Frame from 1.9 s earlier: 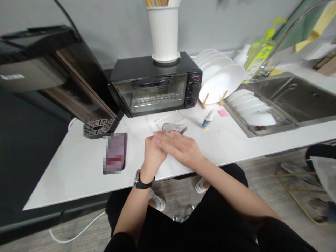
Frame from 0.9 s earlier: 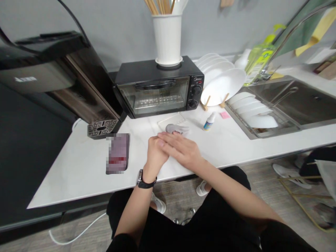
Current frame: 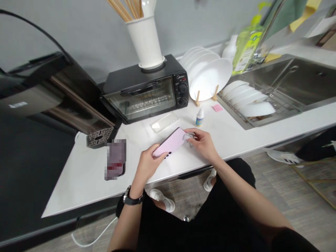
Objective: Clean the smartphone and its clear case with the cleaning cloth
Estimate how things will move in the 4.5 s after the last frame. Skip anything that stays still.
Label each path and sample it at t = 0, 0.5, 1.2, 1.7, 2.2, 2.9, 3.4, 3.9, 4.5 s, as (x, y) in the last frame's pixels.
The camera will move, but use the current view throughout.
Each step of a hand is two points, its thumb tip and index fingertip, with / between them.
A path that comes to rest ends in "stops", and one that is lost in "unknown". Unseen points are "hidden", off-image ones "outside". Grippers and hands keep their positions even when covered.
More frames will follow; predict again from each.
pink smartphone: (170, 143) (169, 152) (168, 152) (178, 150) (173, 153) (172, 148) (171, 151) (168, 151) (171, 150)
gray cleaning cloth: (188, 138) (174, 145) (167, 144) (168, 153) (170, 142) (155, 152) (172, 138) (163, 144) (162, 148)
left hand: (167, 154)/(168, 151) (165, 159)/(168, 153) (163, 159)/(167, 156) (165, 163)/(172, 156) (165, 162)/(170, 158) (161, 162)/(167, 162) (163, 161)/(167, 161) stops
right hand: (189, 139)/(185, 133) (175, 151)/(166, 143) (175, 156)/(162, 149) (183, 162)/(172, 155) (174, 161)/(163, 152) (170, 160)/(157, 154) (177, 156)/(164, 148) (175, 156)/(163, 148) (178, 153)/(165, 145)

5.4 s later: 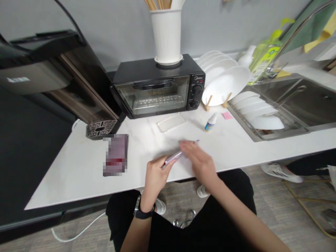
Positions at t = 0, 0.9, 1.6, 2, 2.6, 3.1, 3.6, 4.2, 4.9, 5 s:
pink smartphone: (178, 155) (182, 148) (174, 145) (172, 144) (174, 145) (183, 145) (189, 146) (183, 148) (184, 152) (181, 154)
gray cleaning cloth: (168, 154) (170, 149) (177, 136) (180, 129) (182, 132) (191, 161) (192, 146) (201, 153) (191, 150) (187, 146)
left hand: (171, 162)/(173, 166) (169, 162)/(173, 162) (177, 149)/(180, 148) (176, 148)/(180, 147) (177, 149)/(182, 144) (177, 134)/(175, 122) (183, 140)/(186, 130) (183, 162)/(176, 141) (184, 164)/(182, 144) (182, 165)/(180, 144)
right hand: (189, 160)/(178, 150) (181, 164)/(170, 157) (186, 152)/(175, 142) (187, 150)/(176, 139) (190, 148)/(178, 136) (196, 156)/(185, 160) (193, 147)/(185, 141) (206, 152)/(202, 144) (195, 159)/(191, 143) (185, 157)/(185, 141)

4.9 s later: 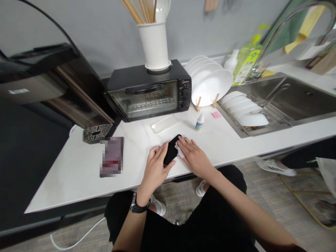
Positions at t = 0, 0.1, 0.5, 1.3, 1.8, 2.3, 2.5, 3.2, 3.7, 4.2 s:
gray cleaning cloth: (180, 148) (176, 143) (176, 146) (176, 144) (162, 150) (166, 157) (170, 147) (175, 145) (162, 153) (174, 155)
left hand: (173, 160)/(169, 141) (171, 161)/(168, 142) (170, 163)/(159, 141) (168, 162)/(155, 140) (167, 163)/(155, 141) (167, 163)/(153, 140) (167, 163)/(152, 141) (169, 162)/(154, 140) (168, 163)/(155, 141) (170, 161)/(157, 139)
right hand: (184, 155)/(179, 141) (175, 154)/(174, 139) (173, 161)/(171, 144) (172, 161)/(170, 144) (168, 166)/(166, 148) (169, 170)/(166, 150) (169, 163)/(169, 145) (174, 160)/(175, 143) (165, 171)/(165, 150) (173, 165)/(171, 148)

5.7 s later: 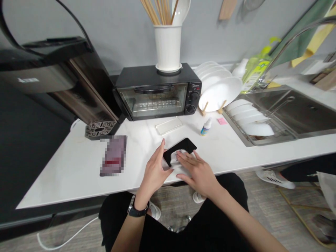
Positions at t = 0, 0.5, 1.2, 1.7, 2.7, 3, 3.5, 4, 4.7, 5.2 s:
gray cleaning cloth: (177, 158) (181, 145) (182, 144) (171, 161) (170, 155) (173, 148) (173, 160) (178, 144) (177, 142) (172, 162)

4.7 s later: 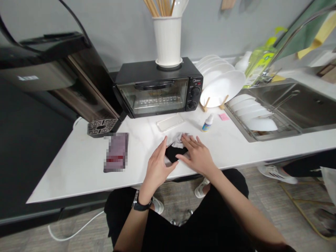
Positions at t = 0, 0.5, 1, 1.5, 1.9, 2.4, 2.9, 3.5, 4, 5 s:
pink smartphone: (177, 150) (184, 148) (180, 152) (183, 148) (179, 148) (184, 146) (184, 145) (185, 145) (187, 148) (174, 123)
gray cleaning cloth: (180, 141) (173, 159) (177, 142) (176, 158) (186, 144) (174, 158) (174, 154) (175, 157) (201, 147) (210, 145)
left hand: (176, 162)/(169, 140) (177, 163)/(169, 141) (176, 164)/(169, 141) (177, 163)/(169, 140) (177, 161)/(169, 139) (177, 162)/(170, 139) (176, 162)/(170, 139) (177, 162)/(173, 141) (185, 162)/(182, 140) (173, 131)/(172, 119)
right hand: (182, 164)/(182, 144) (181, 173)/(178, 152) (180, 164)/(179, 147) (181, 168)/(179, 149) (184, 163)/(183, 145) (183, 167)/(179, 149) (183, 166)/(179, 148) (189, 162)/(183, 153) (208, 151)/(204, 146) (184, 128)/(185, 116)

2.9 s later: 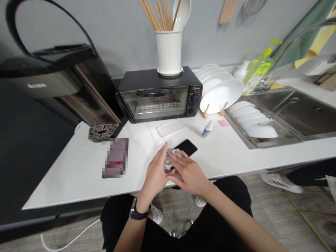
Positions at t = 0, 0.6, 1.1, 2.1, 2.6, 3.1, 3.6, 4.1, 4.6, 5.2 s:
pink smartphone: (183, 150) (183, 151) (185, 153) (173, 128) (174, 149) (172, 151) (171, 154) (177, 159) (182, 154) (187, 150)
gray cleaning cloth: (172, 159) (174, 162) (199, 152) (209, 150) (209, 150) (209, 150) (209, 150) (204, 150) (178, 148) (169, 156)
clear phone case: (171, 128) (171, 128) (171, 128) (170, 133) (174, 152) (172, 152) (171, 155) (177, 160) (182, 155) (185, 152)
left hand: (174, 168)/(169, 145) (175, 168)/(171, 146) (183, 168)/(181, 146) (172, 136)/(171, 124) (173, 158)/(174, 144) (169, 165)/(169, 150) (169, 172)/(170, 155) (171, 171)/(166, 152) (173, 164)/(168, 144) (175, 166)/(174, 148)
right hand: (181, 172)/(178, 154) (187, 168)/(182, 159) (206, 157)/(202, 152) (183, 133)/(184, 121) (187, 144)/(182, 137) (186, 145)/(180, 136) (186, 147)/(179, 138) (199, 155)/(194, 144) (182, 159)/(175, 150) (178, 168)/(171, 155)

